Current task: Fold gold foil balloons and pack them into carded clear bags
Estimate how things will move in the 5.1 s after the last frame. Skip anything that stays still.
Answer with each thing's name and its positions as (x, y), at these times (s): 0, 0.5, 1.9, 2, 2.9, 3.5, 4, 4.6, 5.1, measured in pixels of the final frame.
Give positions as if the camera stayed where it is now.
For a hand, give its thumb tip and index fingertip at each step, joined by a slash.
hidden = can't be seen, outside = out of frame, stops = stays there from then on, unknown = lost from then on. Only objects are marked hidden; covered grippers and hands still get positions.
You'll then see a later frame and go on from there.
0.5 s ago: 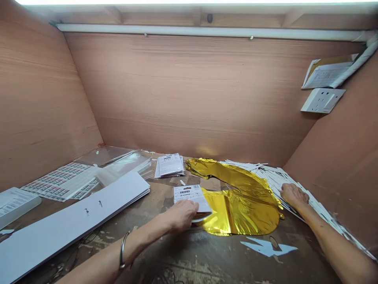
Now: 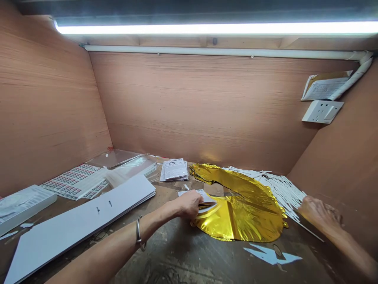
carded balloon packet in clear bag: (200, 199) (200, 203) (180, 218) (180, 219) (181, 218) (179, 219) stops
left hand: (195, 211)/(200, 211) (204, 222)/(205, 219) unknown
right hand: (304, 207)/(302, 209) (272, 254)/(272, 256) (201, 239)/(203, 244) (203, 239)/(203, 241) (189, 270)/(186, 273) (200, 239)/(199, 242) (196, 249)/(191, 252) (177, 281)/(158, 279) (198, 228)/(200, 236)

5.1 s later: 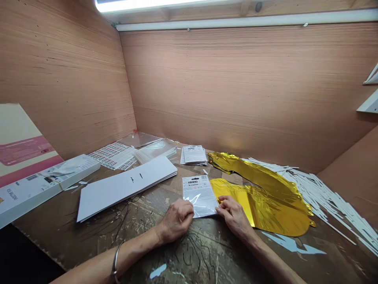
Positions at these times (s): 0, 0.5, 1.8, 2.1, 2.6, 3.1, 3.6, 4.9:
carded balloon packet in clear bag: (199, 196) (200, 183) (193, 152) stops
gold foil balloon: (273, 196) (273, 196) (273, 196) (274, 195) (280, 201) (282, 190) (266, 153) (251, 162)
left hand: (192, 213)/(194, 221) (189, 195)/(187, 195) (211, 150)/(209, 147) (271, 192)/(267, 177) (277, 193)/(276, 199) (275, 173)/(275, 176) (243, 149)/(240, 149) (203, 155)/(203, 158)
right hand: (219, 206)/(221, 213) (216, 196)/(219, 184) (239, 220)/(234, 218) (286, 203)/(282, 190) (286, 197)/(283, 193) (297, 169)/(294, 170) (303, 122)/(294, 129) (291, 149)/(284, 152)

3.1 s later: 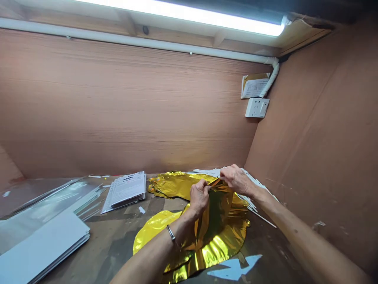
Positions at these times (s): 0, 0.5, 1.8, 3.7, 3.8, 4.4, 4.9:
gold foil balloon: (214, 209) (161, 194) (146, 213) (161, 265) (158, 264) (151, 253) (152, 256)
left hand: (209, 186)/(210, 189) (161, 179)/(160, 179) (112, 204)/(115, 207) (95, 214)/(98, 212) (101, 215)/(103, 216) (109, 218)/(104, 217) (106, 222)/(97, 227)
right hand: (223, 177)/(221, 179) (191, 145)/(189, 151) (186, 180)/(186, 181) outside outside outside/(135, 272) outside/(160, 255)

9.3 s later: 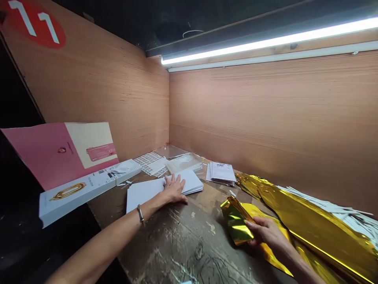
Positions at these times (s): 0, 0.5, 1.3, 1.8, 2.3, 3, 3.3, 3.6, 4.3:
gold foil balloon: (236, 221) (244, 212) (232, 206) (212, 195) (215, 195) (224, 186) (261, 199) (261, 248) (259, 248)
white printed folding card: (165, 187) (171, 185) (172, 187) (169, 187) (171, 185) (181, 179) (236, 215) (243, 223) (252, 219)
left hand: (189, 201)/(187, 182) (186, 190)/(187, 189) (184, 203)/(183, 190) (180, 200)/(174, 194) (179, 194)/(178, 196) (186, 190)/(187, 192) (234, 235)/(240, 228) (229, 214)/(224, 194) (246, 207)/(249, 204)
right hand: (244, 221)/(249, 230) (252, 212)/(256, 221) (238, 208)/(241, 215) (216, 198)/(217, 201) (220, 199)/(219, 202) (231, 190)/(230, 193) (271, 203)/(271, 209) (269, 252)/(276, 258) (268, 249)/(274, 253)

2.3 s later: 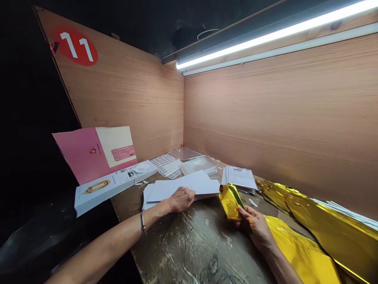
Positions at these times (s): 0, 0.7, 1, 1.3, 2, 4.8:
gold foil balloon: (232, 202) (243, 193) (292, 214) (293, 274) (290, 275) hidden
white printed folding card: (185, 188) (196, 183) (260, 230) (269, 241) (282, 238) hidden
left hand: (193, 197)/(192, 200) (200, 194)/(201, 197) (256, 253)/(263, 246) (249, 226)/(243, 203) (271, 221)/(275, 217) (216, 193)/(216, 187)
right hand: (238, 208)/(237, 210) (252, 198)/(251, 202) (307, 221)/(308, 229) (304, 283)/outside (303, 278)/outside unknown

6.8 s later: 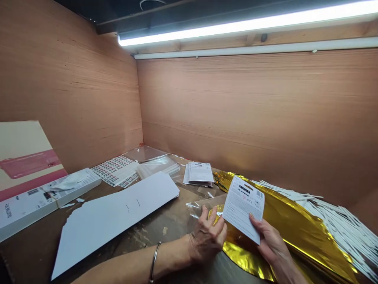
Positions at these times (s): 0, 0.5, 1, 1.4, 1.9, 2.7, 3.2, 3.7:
white printed folding card: (243, 208) (255, 194) (254, 188) outside (229, 277) (223, 248) (219, 238) (214, 235)
clear plastic bag: (204, 210) (220, 208) (216, 222) (211, 207) (210, 226) (226, 262) (221, 245) (217, 242)
left hand: (224, 236)/(227, 228) (218, 210)/(216, 201) (219, 232)/(214, 237) (209, 213)/(207, 223) (200, 216)/(201, 228) (217, 235)/(222, 231) (213, 258)/(219, 247) (207, 247)/(214, 239)
right hand: (248, 215)/(248, 213) (263, 203)/(258, 197) (263, 196)/(261, 191) outside (242, 272)/(233, 260) (247, 245)/(242, 237) (227, 256)/(226, 260) (229, 251)/(227, 260)

